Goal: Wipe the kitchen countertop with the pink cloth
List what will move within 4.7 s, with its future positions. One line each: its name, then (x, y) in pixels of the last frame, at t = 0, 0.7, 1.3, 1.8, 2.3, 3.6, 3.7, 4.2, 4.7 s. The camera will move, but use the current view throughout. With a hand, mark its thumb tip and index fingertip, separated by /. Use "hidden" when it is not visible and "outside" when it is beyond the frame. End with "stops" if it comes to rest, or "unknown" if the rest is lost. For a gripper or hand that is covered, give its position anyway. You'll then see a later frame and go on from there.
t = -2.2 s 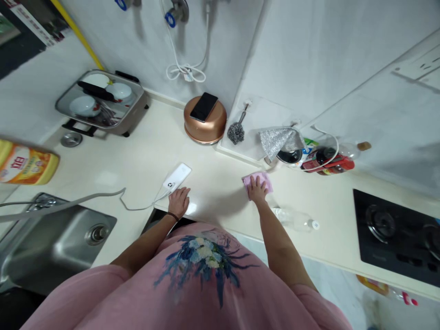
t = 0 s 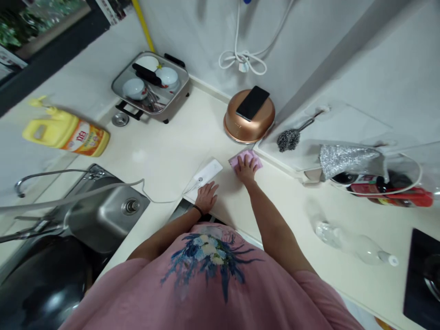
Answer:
pink cloth: (246, 162) (289, 219) (228, 203) (286, 228) (295, 189) (257, 190) (278, 202) (237, 193) (220, 145)
white power bank with cable: (207, 173) (207, 173) (207, 173) (207, 173) (207, 173) (207, 173) (207, 173) (203, 170) (172, 169)
left hand: (216, 197)/(218, 186) (216, 199)/(217, 186) (216, 198)/(216, 185) (217, 197)/(217, 185) (217, 197)/(216, 184) (219, 199)/(219, 186) (220, 195)/(219, 182) (206, 178)/(201, 163) (177, 176)/(169, 163)
right hand: (236, 169)/(238, 159) (277, 216)/(284, 210) (221, 217)/(217, 208) (276, 231)/(284, 222) (279, 192)/(286, 182) (250, 200)/(252, 188) (269, 206)/(275, 196) (230, 205)/(229, 193) (212, 154)/(215, 144)

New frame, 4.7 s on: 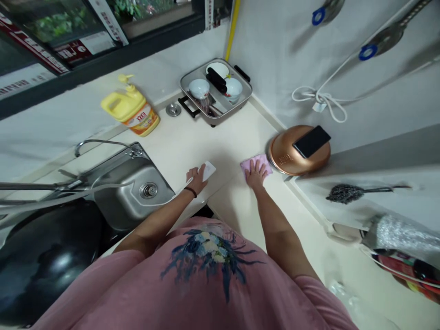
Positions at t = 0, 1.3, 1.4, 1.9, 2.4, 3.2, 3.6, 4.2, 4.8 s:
pink cloth: (256, 166) (235, 208) (249, 222) (291, 256) (287, 207) (285, 272) (328, 252) (314, 312) (291, 270)
white power bank with cable: (205, 172) (204, 172) (205, 172) (246, 191) (244, 194) (256, 202) (274, 222) (272, 221) (283, 231)
left hand: (206, 180)/(203, 165) (206, 180)/(200, 165) (208, 181)/(202, 166) (241, 199)/(246, 183) (244, 220)/(253, 214) (254, 210)/(251, 195) (268, 235)/(274, 221) (265, 229)/(270, 213) (277, 237)/(282, 221)
right hand: (245, 171)/(250, 162) (225, 222)/(225, 208) (239, 232)/(241, 219) (282, 248)/(293, 248) (276, 211)/(282, 201) (272, 278)/(279, 265) (312, 251)/(321, 244) (305, 307)/(313, 301) (277, 275)/(284, 263)

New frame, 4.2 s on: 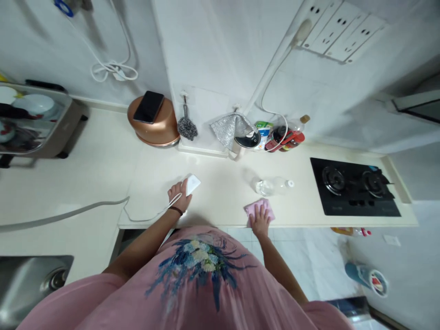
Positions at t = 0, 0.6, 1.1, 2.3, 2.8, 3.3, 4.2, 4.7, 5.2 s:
pink cloth: (259, 211) (231, 202) hidden (291, 201) (296, 202) (297, 202) (279, 184) (267, 163) (259, 162)
white power bank with cable: (190, 185) (203, 184) (203, 183) (222, 188) stops
clear plastic bottle with white cap: (272, 187) (272, 187) (272, 187) (275, 185) (268, 205) (269, 196) (245, 177) stops
left hand: (190, 195)/(186, 181) (203, 192)/(198, 178) (204, 192)/(195, 181) (274, 199)/(268, 177) (272, 208)/(262, 208) (271, 204)/(264, 195) (249, 184)/(233, 172) (234, 207)/(231, 200) (232, 212)/(230, 204)
right hand: (252, 214)/(257, 205) (226, 214)/(225, 203) unknown

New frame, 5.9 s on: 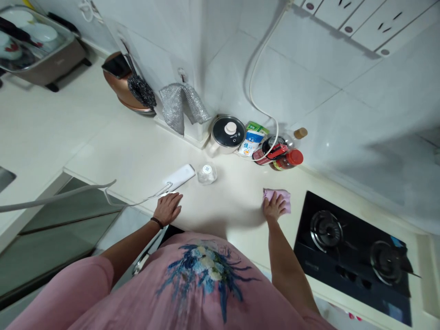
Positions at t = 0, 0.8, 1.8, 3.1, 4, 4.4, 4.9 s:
pink cloth: (277, 200) (255, 210) (228, 183) (229, 221) (218, 216) (246, 200) (234, 208)
right hand: (261, 194)/(268, 189) (253, 214)/(254, 209) (229, 190)/(224, 186) (225, 226)/(223, 215) (215, 219)/(214, 211) (245, 197)/(246, 196) (229, 215)/(228, 206)

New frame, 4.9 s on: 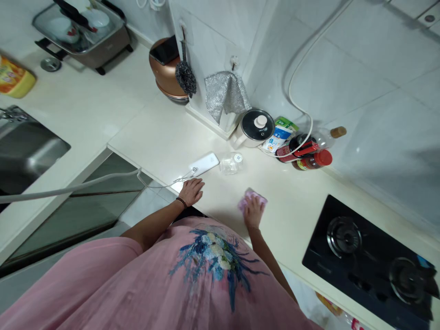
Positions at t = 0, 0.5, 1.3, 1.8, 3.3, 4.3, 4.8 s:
pink cloth: (252, 201) (226, 204) (255, 222) (224, 192) (253, 230) (233, 183) (259, 167)
right hand: (247, 207)/(245, 199) (219, 210)/(216, 199) (248, 226)/(251, 216) (216, 197)/(218, 185) (244, 241)/(243, 229) (227, 188)/(226, 178) (254, 171)/(256, 162)

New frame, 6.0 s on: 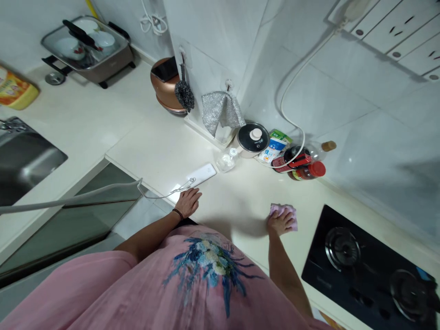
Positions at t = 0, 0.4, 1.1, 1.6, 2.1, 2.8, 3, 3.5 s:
pink cloth: (283, 216) (219, 195) (243, 216) (261, 244) (218, 208) (231, 203) (237, 184) (208, 193)
white power bank with cable: (201, 175) (201, 175) (201, 175) (201, 175) (201, 175) (203, 175) (200, 181) (189, 178)
left hand: (196, 202)/(201, 195) (196, 202)/(202, 194) (197, 202)/(202, 193) (197, 203)/(202, 195) (196, 203)/(202, 195) (199, 185)/(198, 169) (196, 192)/(195, 175) (188, 187)/(183, 171)
right hand: (279, 211)/(289, 208) (211, 201)/(212, 189) (234, 217)/(243, 208) (255, 244)/(264, 237) (207, 218)/(210, 204) (223, 208)/(226, 196) (228, 186)/(231, 176) (199, 201)/(199, 189)

